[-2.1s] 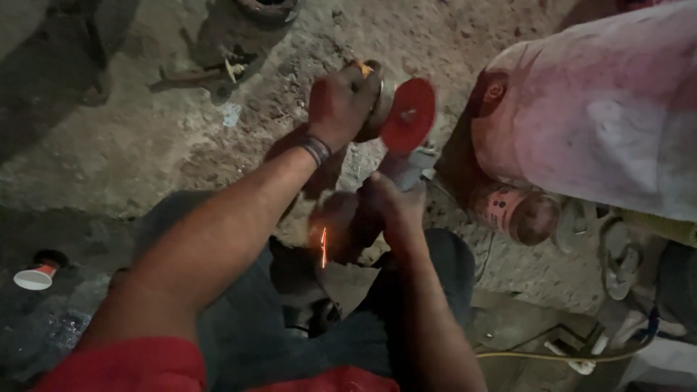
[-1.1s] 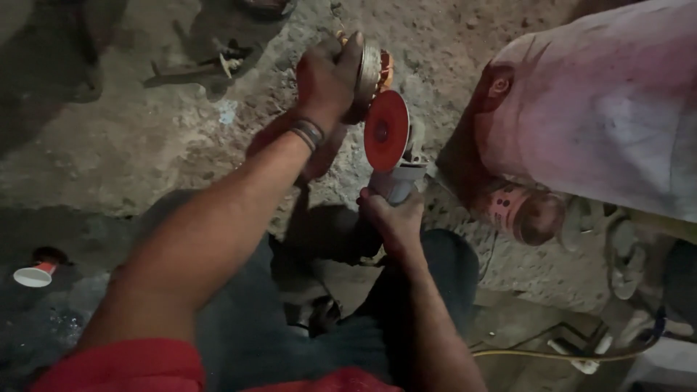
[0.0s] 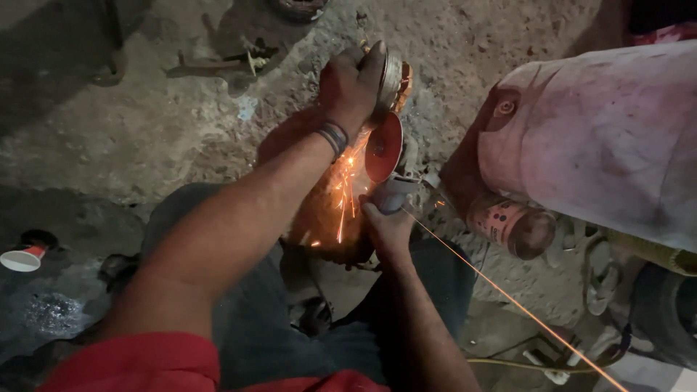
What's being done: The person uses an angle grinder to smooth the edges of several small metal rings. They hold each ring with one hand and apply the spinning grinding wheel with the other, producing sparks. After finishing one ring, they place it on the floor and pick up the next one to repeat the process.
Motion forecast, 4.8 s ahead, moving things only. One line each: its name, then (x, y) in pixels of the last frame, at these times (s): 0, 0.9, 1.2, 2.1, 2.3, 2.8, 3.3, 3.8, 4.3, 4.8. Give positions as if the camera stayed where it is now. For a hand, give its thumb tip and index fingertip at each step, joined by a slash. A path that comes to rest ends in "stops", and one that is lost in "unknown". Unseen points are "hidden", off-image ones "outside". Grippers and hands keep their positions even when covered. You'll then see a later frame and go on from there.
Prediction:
angle grinder with red disc: (390, 192) (395, 183) (393, 184) (421, 186) (414, 187) (397, 189) (391, 190) stops
left hand: (382, 46)/(369, 72) (392, 62)/(379, 82) (393, 61)/(379, 83) (385, 43)/(376, 65) (382, 45)/(369, 76) (378, 48)/(363, 76) (373, 47)/(361, 72) stops
right hand: (365, 202)/(375, 193) (370, 196)/(378, 189) (369, 195)/(376, 192) (397, 192)/(394, 192) (390, 194)/(390, 193) (373, 200)/(375, 198) (365, 196)/(373, 195) (365, 202)/(369, 195) (364, 199)/(372, 193) (362, 197)/(374, 191)

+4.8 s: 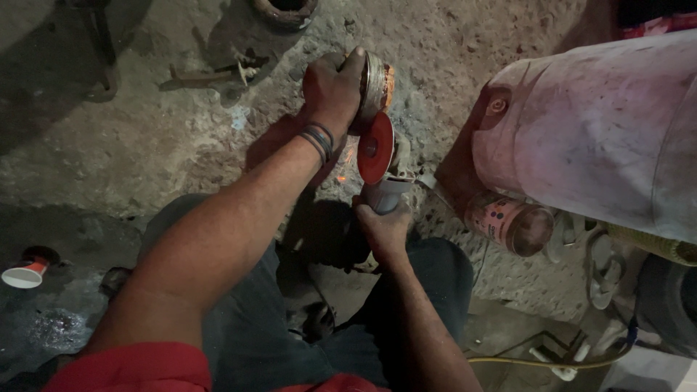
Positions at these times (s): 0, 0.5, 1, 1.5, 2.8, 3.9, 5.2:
angle grinder with red disc: (381, 192) (380, 192) (381, 190) (380, 191) (405, 187) (379, 193) (379, 190)
left hand: (359, 51)/(356, 78) (358, 50)/(358, 76) (359, 48)/(358, 73) (356, 52)/(356, 77) (365, 49)/(357, 68) (355, 41)/(347, 65) (357, 44)/(348, 69)
right hand: (358, 200)/(370, 194) (360, 202)/(370, 194) (359, 201)/(370, 193) (359, 202)/(374, 190) (382, 193)/(382, 194) (358, 202)/(365, 199) (355, 201)/(366, 196)

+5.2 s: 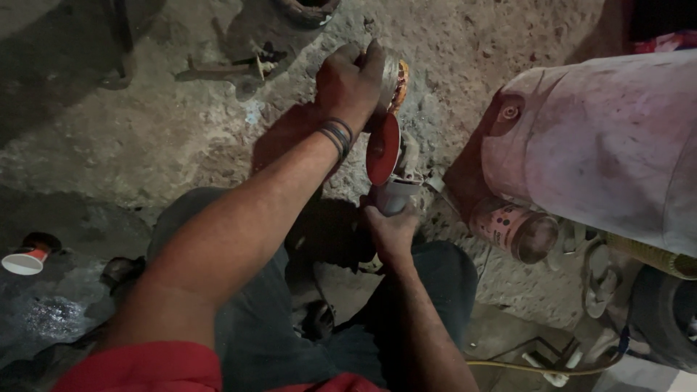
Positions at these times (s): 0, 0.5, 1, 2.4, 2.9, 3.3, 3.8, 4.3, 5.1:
angle grinder with red disc: (390, 192) (391, 192) (392, 191) (394, 191) (397, 187) (409, 185) (413, 177) (402, 186) (390, 189)
metal ring with copper windings: (383, 87) (383, 87) (384, 87) (388, 90) (395, 97) (382, 97) (384, 86) (372, 87) (382, 87)
left hand: (379, 45)/(367, 68) (380, 45)/(368, 71) (381, 47)/(368, 72) (385, 52)/(369, 75) (394, 66)/(377, 86) (385, 50)/(372, 66) (386, 52)/(376, 57) (367, 41)/(361, 59) (381, 47)/(368, 67)
right hand: (366, 201)/(376, 197) (367, 202)/(375, 198) (368, 203)/(380, 193) (371, 200)/(377, 197) (371, 196)/(379, 194) (386, 187)/(386, 187) (387, 183)/(385, 186) (381, 194)/(382, 193) (369, 199)/(374, 196)

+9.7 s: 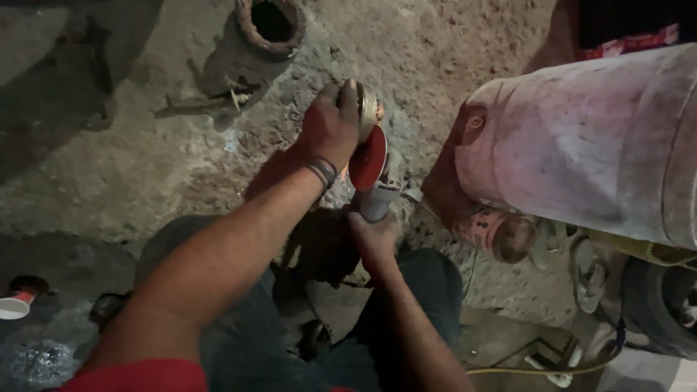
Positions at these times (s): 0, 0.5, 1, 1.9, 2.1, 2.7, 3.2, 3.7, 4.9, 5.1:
left hand: (352, 85)/(348, 98) (349, 68)/(336, 80) (343, 66)/(339, 90) (342, 67)/(337, 87) (342, 69)/(337, 89) (344, 69)/(340, 92) stops

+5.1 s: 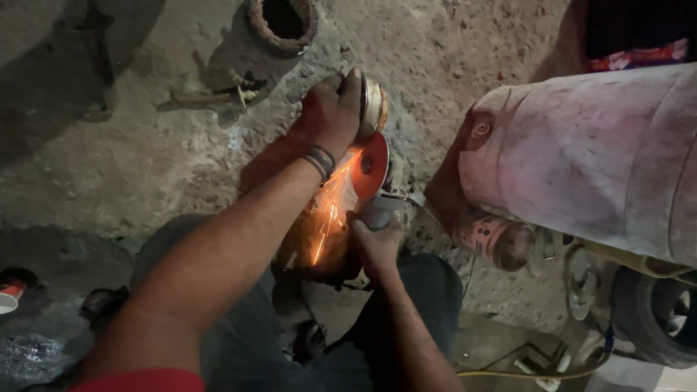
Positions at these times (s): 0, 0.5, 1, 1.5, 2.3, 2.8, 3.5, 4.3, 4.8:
angle grinder with red disc: (376, 207) (378, 207) (377, 206) (377, 207) (378, 202) (390, 204) (383, 207) (375, 207) (374, 206)
left hand: (357, 72)/(352, 91) (356, 72)/(350, 90) (358, 74)/(351, 94) (359, 76)/(352, 94) (366, 82)/(358, 98) (372, 74)/(355, 83) (364, 73)/(352, 89) stops
right hand: (354, 217)/(362, 213) (353, 216)/(365, 208) (353, 215)/(362, 210) (353, 214)/(359, 215) (356, 212)/(361, 212) (367, 210)/(366, 213) (362, 214)/(362, 215) (356, 218)/(362, 210) (354, 217)/(360, 212)

